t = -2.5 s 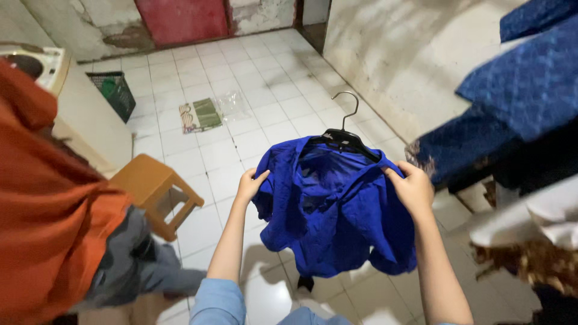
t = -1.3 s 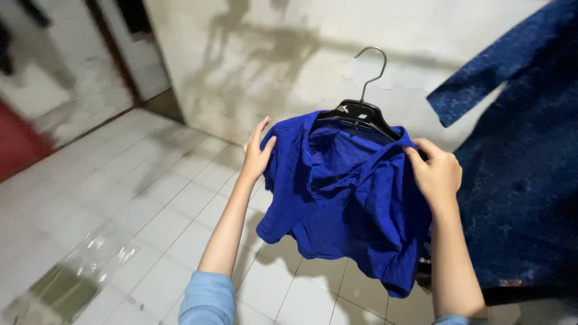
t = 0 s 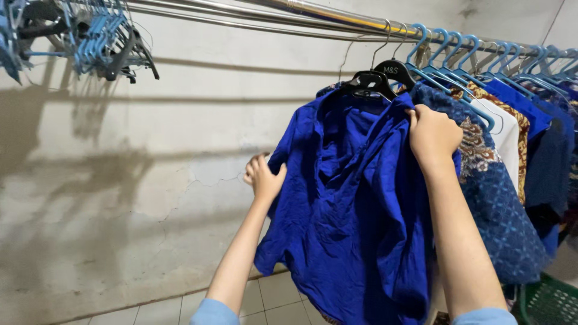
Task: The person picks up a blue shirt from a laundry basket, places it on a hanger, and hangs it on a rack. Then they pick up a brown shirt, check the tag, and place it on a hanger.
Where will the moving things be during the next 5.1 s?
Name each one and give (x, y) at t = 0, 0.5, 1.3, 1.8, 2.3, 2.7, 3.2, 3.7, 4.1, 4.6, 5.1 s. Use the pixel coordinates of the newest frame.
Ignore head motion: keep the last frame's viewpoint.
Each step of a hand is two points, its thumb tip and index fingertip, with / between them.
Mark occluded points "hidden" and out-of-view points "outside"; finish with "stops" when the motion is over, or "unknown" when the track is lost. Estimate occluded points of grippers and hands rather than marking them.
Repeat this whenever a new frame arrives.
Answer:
royal blue shirt: (357, 200) (348, 201) (370, 208) (375, 204) (363, 201) (367, 204) (370, 201) (367, 203) (371, 207) (368, 206) (364, 212)
black plastic hanger: (368, 82) (342, 99) stops
left hand: (283, 166)/(266, 153) (321, 124)/(317, 128) (326, 200)/(319, 200) (333, 213)/(327, 213) (318, 209)/(316, 208) (317, 211)/(315, 210) (317, 210)/(316, 209) (317, 212)/(315, 211) (319, 216)/(319, 212) (317, 216)/(315, 215) (319, 218)/(318, 219)
right hand: (410, 111)/(416, 112) (346, 139)/(351, 131) (334, 213)/(329, 207) (340, 204)/(349, 204) (324, 205)/(326, 208) (324, 212)/(326, 213) (325, 211)/(325, 211) (325, 211)/(325, 210) (325, 213)/(324, 213) (321, 213)/(322, 214) (322, 219)/(324, 216)

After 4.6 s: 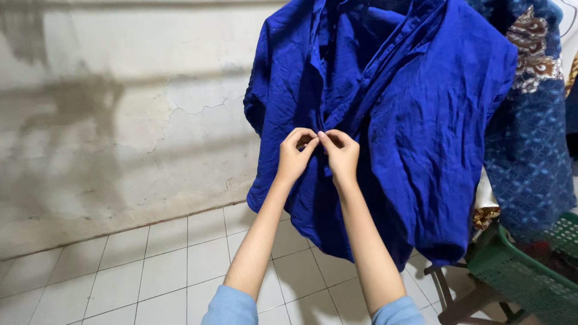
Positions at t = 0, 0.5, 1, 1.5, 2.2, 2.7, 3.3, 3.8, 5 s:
royal blue shirt: (376, 125) (370, 131) (368, 128) (369, 126) (368, 118) stops
left hand: (317, 139)/(314, 137) (319, 139)/(317, 140) (316, 140)/(315, 139) (324, 129)/(316, 124) (321, 97)/(321, 96) (323, 96)/(320, 97) (323, 95)/(319, 94) (325, 95)/(323, 93) (328, 95)/(326, 94)
right hand: (321, 134)/(322, 135) (322, 141)/(325, 138) (324, 139)/(326, 137) (333, 132)/(343, 121) (329, 96)/(330, 94) (344, 88)/(349, 88) (340, 85)/(343, 88) (335, 95)/(335, 95) (334, 91)/(337, 92)

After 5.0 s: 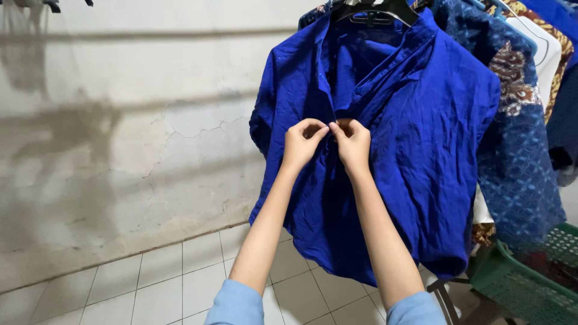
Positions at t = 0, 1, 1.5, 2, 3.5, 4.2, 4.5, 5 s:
left hand: (326, 128)/(325, 127) (326, 107)/(313, 105) (322, 99)/(320, 99) (324, 95)/(323, 99) (333, 97)/(331, 95) (335, 97)/(336, 101) (337, 93)/(338, 97) (338, 66)/(318, 62)
right hand: (332, 124)/(334, 124) (338, 119)/(349, 106) (343, 98)/(345, 98) (337, 97)/(336, 93) (342, 90)/(342, 92) (343, 97)/(348, 88) (344, 91)/(352, 87) (354, 68)/(362, 64)

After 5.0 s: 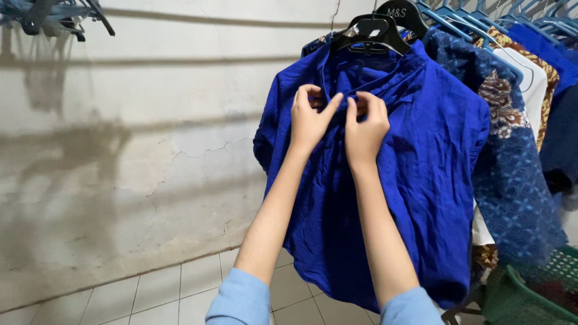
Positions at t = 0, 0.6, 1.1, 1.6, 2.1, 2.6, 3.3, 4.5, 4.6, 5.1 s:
left hand: (336, 98)/(318, 94) (324, 96)/(323, 93) (328, 95)/(329, 94) (333, 95)/(332, 95) (330, 97)/(335, 95) (341, 101)/(342, 99) (345, 105)/(343, 99) (344, 100)/(342, 101) stops
right hand: (351, 100)/(359, 96) (359, 89)/(365, 90) (342, 88)/(342, 90) (342, 91)/(340, 93) (343, 91)/(343, 95) (347, 93)/(346, 93) (353, 93)/(349, 95) (354, 98)/(354, 100) (354, 98)/(354, 100) (349, 99)/(352, 101)

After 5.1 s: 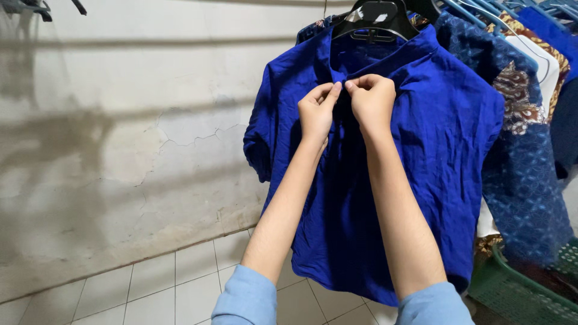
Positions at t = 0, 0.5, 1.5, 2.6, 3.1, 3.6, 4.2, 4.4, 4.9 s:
royal blue shirt: (372, 162) (372, 163) (363, 160) (357, 164) (354, 173) (354, 173) (354, 173) (354, 173) hidden
left hand: (339, 85)/(340, 84) (333, 85)/(338, 81) (332, 77)/(334, 79) (329, 77)/(329, 79) (330, 132)/(329, 125) (387, 285)/(395, 297) outside outside (538, 274)/(545, 279)
right hand: (349, 82)/(352, 85) (349, 78)/(351, 79) (342, 78)/(344, 73) (344, 73)/(345, 75) (339, 139)/(340, 132) (409, 305)/(399, 299) outside outside outside

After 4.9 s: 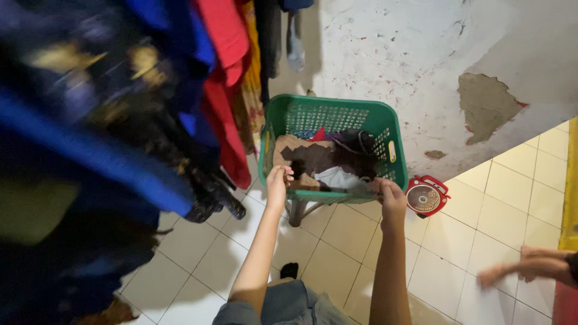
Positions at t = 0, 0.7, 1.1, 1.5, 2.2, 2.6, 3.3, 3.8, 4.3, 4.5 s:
dark brown shirt: (323, 160) (323, 160) (299, 150) (301, 156) (329, 110) (330, 115) (329, 93) (327, 112) (319, 112) (315, 116)
left hand: (281, 168)/(288, 169) (280, 153)/(283, 154) (297, 162)/(284, 163) (318, 165)/(291, 163) (314, 124)/(295, 128) (308, 104)/(295, 105) (305, 53)/(298, 55) (268, 114)/(266, 114) (294, 93)/(297, 91) (286, 95)/(288, 95)
right hand: (385, 183)/(376, 181) (340, 124)/(336, 126) (316, 151)/(302, 132) (321, 159)/(311, 150) (322, 70)/(320, 65) (337, 72)/(341, 65) (358, 56)/(363, 47) (355, 58)/(346, 60) (328, 106)/(335, 97) (334, 114)/(333, 115)

